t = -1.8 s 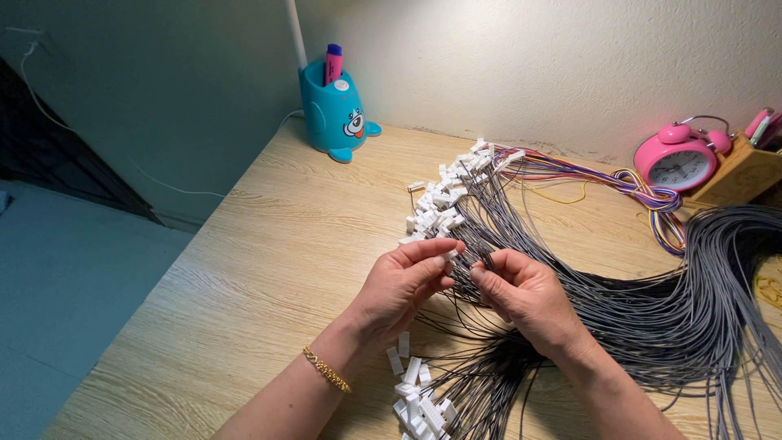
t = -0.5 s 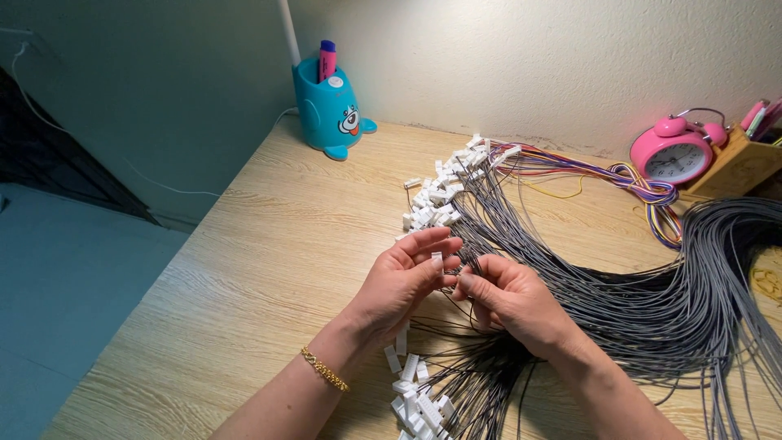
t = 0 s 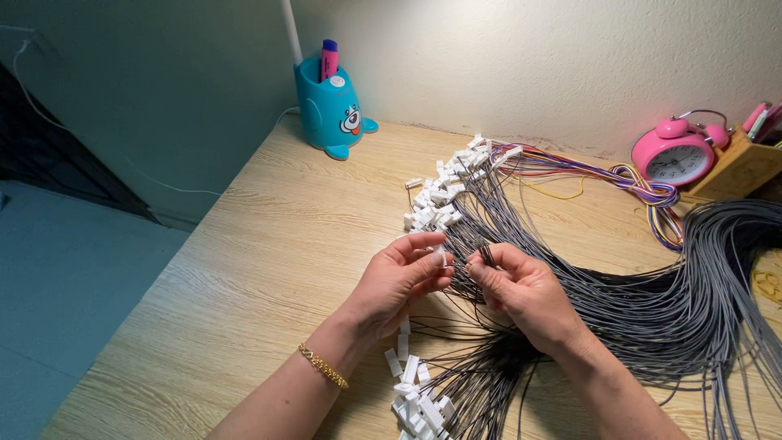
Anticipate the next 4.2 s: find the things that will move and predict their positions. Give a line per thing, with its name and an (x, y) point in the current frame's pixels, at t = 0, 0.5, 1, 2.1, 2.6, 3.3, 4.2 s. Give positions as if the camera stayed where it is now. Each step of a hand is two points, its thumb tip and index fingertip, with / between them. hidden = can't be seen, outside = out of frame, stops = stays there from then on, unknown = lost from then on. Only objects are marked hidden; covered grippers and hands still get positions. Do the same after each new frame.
small bunch of dark wires with metal tips: (485, 255) (487, 267) (486, 268) (487, 271) (484, 268) (482, 270) (450, 288)
white connector on black wire: (441, 255) (448, 261) (450, 262) (453, 265) (457, 268) (456, 267) (404, 248)
left hand: (441, 255)/(442, 238) (446, 264)/(454, 241) (448, 265)/(456, 241) (453, 268)/(460, 244) (458, 271)/(464, 248) (457, 268)/(462, 245) (412, 249)/(419, 230)
right hand: (470, 264)/(467, 271) (470, 278)/(475, 287) (470, 280)/(474, 286) (469, 284)/(473, 288) (468, 284)/(471, 286) (467, 282)/(468, 285) (452, 299)/(448, 307)

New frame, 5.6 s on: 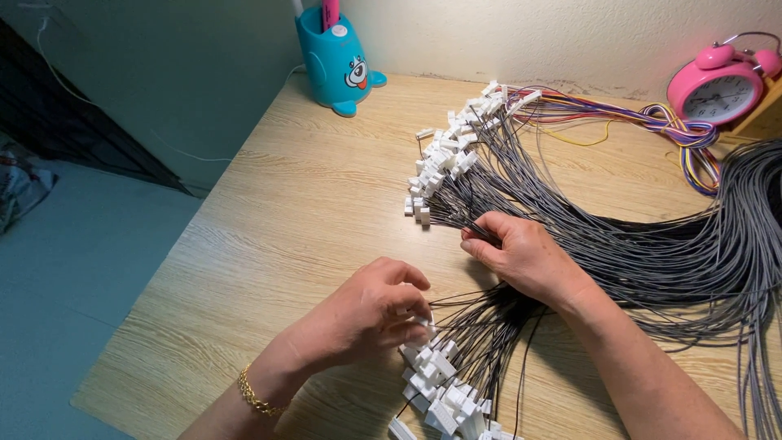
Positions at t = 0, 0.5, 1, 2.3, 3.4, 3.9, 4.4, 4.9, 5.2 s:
small bunch of dark wires with metal tips: (477, 229) (478, 222) (476, 220) (479, 273) (472, 269) (489, 250) (489, 249) (488, 250) (498, 227)
white connector on black wire: hidden hidden hidden hidden hidden (447, 276) (449, 281) (440, 281) (439, 260)
left hand: (429, 335)/(423, 320) (441, 316)/(419, 322) (477, 305)/(460, 296) (466, 363)/(453, 344) (454, 363)/(459, 350) (438, 320)/(425, 274) (448, 295)/(448, 264) (434, 287)/(438, 275) (432, 305)/(441, 290)
right hand: (466, 245)/(470, 247) (468, 233)/(474, 244) (472, 230)/(466, 237) (483, 298)/(482, 290) (484, 290)/(485, 289) (477, 267)/(479, 269) (477, 265)/(480, 268) (476, 268)/(499, 270) (482, 241)/(488, 254)

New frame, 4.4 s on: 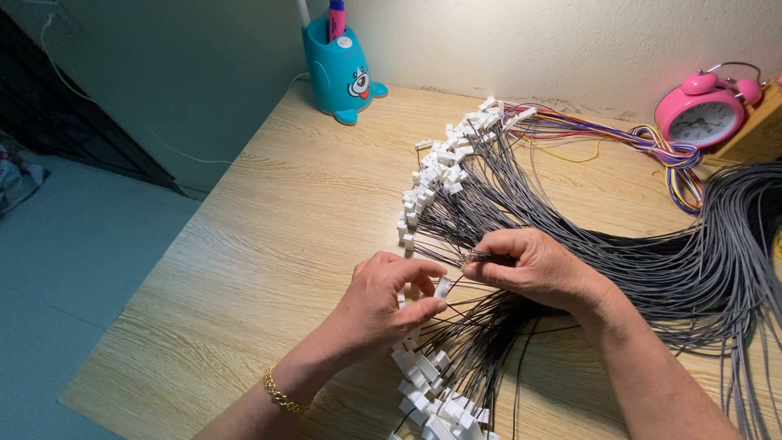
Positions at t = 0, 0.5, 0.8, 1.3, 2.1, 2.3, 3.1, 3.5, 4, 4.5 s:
small bunch of dark wires with metal tips: (481, 258) (481, 259) (491, 236) (493, 230) (480, 221) (477, 226) (484, 227) (495, 213) (488, 217) (489, 222)
white connector on black wire: (442, 287) (434, 287) (433, 267) hidden hidden hidden hidden (453, 221) stops
left hand: (441, 301)/(442, 271) (428, 293)/(432, 281) (425, 310)/(435, 295) (433, 246)/(424, 232) (465, 216)/(467, 211) (461, 218)/(463, 215) (459, 221)/(463, 218) (451, 226)/(463, 204) stops
right hand: (470, 273)/(473, 276) (468, 276)/(491, 279) (475, 249)/(481, 262) (472, 241)/(474, 248) (480, 232)/(477, 241) (477, 238)/(473, 242) (472, 235)/(472, 231) (484, 223)/(484, 232) (478, 227)/(479, 237) (476, 234)/(482, 246)

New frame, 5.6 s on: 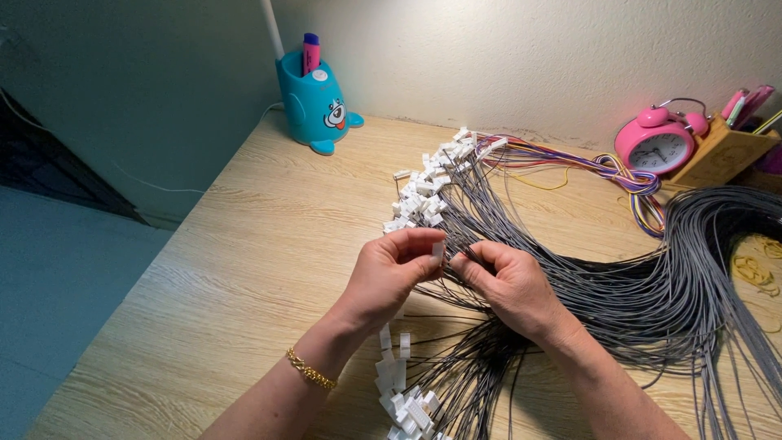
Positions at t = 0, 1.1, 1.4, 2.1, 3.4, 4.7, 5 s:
small bunch of dark wires with metal tips: (468, 254) (468, 254) (457, 260) (462, 259) (466, 266) (459, 269) (454, 272)
white connector on black wire: hidden (406, 301) hidden hidden (430, 262) stops
left hand: (442, 259)/(442, 232) (408, 304)/(408, 299) (437, 267)/(445, 257) (440, 263)/(442, 270) (429, 264)/(433, 248) (439, 270)/(437, 254) (439, 270)/(437, 252)
right hand: (458, 260)/(458, 272) (463, 258)/(457, 274) (456, 263)/(457, 290) (454, 276)/(455, 273) (460, 279)/(463, 287) (457, 281)/(462, 285) (452, 282)/(452, 286)

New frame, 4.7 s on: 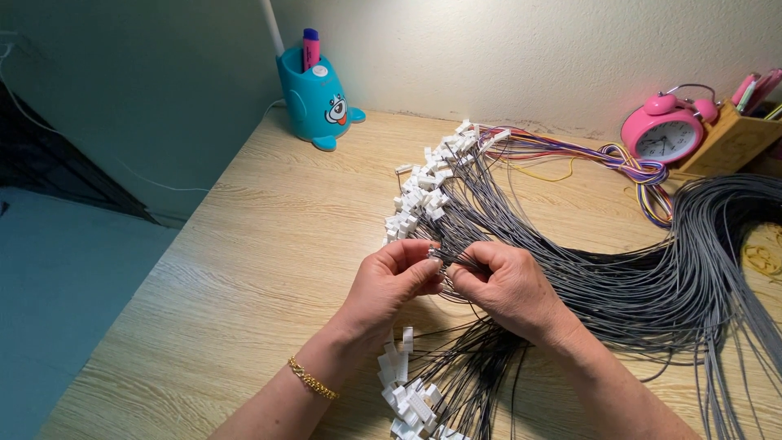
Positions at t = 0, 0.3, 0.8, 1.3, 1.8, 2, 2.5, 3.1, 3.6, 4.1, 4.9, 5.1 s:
small bunch of dark wires with metal tips: (459, 260) (454, 264) (455, 251) (438, 277) (440, 268) (439, 269) (442, 266) (460, 252) (453, 263) stops
white connector on black wire: hidden hidden (385, 333) (387, 327) (412, 293) (421, 280) hidden hidden (418, 267) stops
left hand: (439, 262)/(438, 246) (439, 262)/(438, 244) (417, 263)/(426, 244) (389, 342)/(393, 320) (400, 317)/(403, 302) (415, 279)/(421, 270) (429, 275)/(429, 269) (425, 261)/(430, 257) (416, 264)/(424, 249) (415, 266)/(421, 250) (420, 270)/(424, 251) (422, 269)/(424, 251)
right hand: (457, 272)/(462, 277) (452, 274)/(453, 278) (451, 261)/(442, 267) (436, 289)/(438, 304) (437, 278)/(435, 296) (439, 279)/(439, 296) (442, 276)/(437, 285) (446, 265)/(445, 264) (447, 281)/(445, 282) (447, 283)/(446, 284) stops

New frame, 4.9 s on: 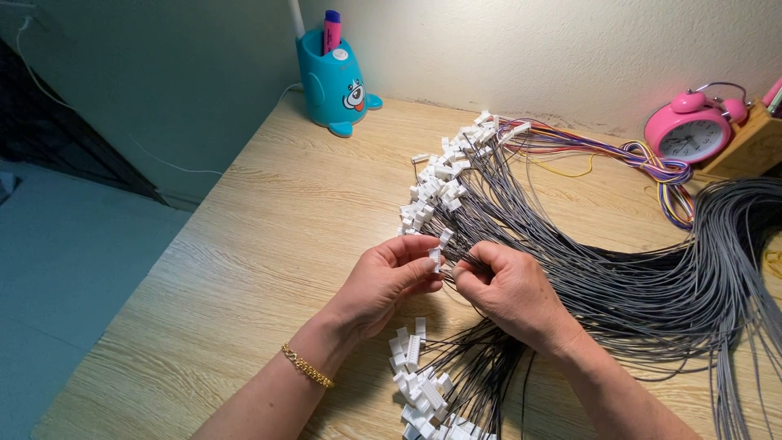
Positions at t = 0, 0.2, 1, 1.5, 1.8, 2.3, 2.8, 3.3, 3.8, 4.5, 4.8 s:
small bunch of dark wires with metal tips: (466, 257) (467, 257) (463, 263) (451, 262) (460, 256) (473, 250) (488, 253) (485, 263) (480, 259) (491, 242) (501, 238)
white connector on black wire: (436, 258) (436, 258) (440, 262) (412, 253) (416, 265) (416, 265) hidden hidden hidden hidden hidden
left hand: (436, 259)/(439, 241) (438, 259)/(439, 241) (443, 261)/(442, 241) (423, 262)/(428, 246) (420, 321)/(431, 314) (421, 378)/(429, 338) (452, 295)/(454, 296) (464, 254)/(463, 265) (457, 259)/(459, 258) (457, 254)/(457, 260) (456, 266)/(462, 262)
right hand: (459, 276)/(462, 276) (460, 277)/(463, 277) (453, 272)/(454, 274) (451, 275)/(446, 287) (457, 262)/(459, 278) (474, 260)/(477, 267) (487, 261)/(479, 267) (481, 267)/(485, 279) (474, 268)/(474, 267) (482, 255)/(480, 257) (488, 251)/(486, 258)

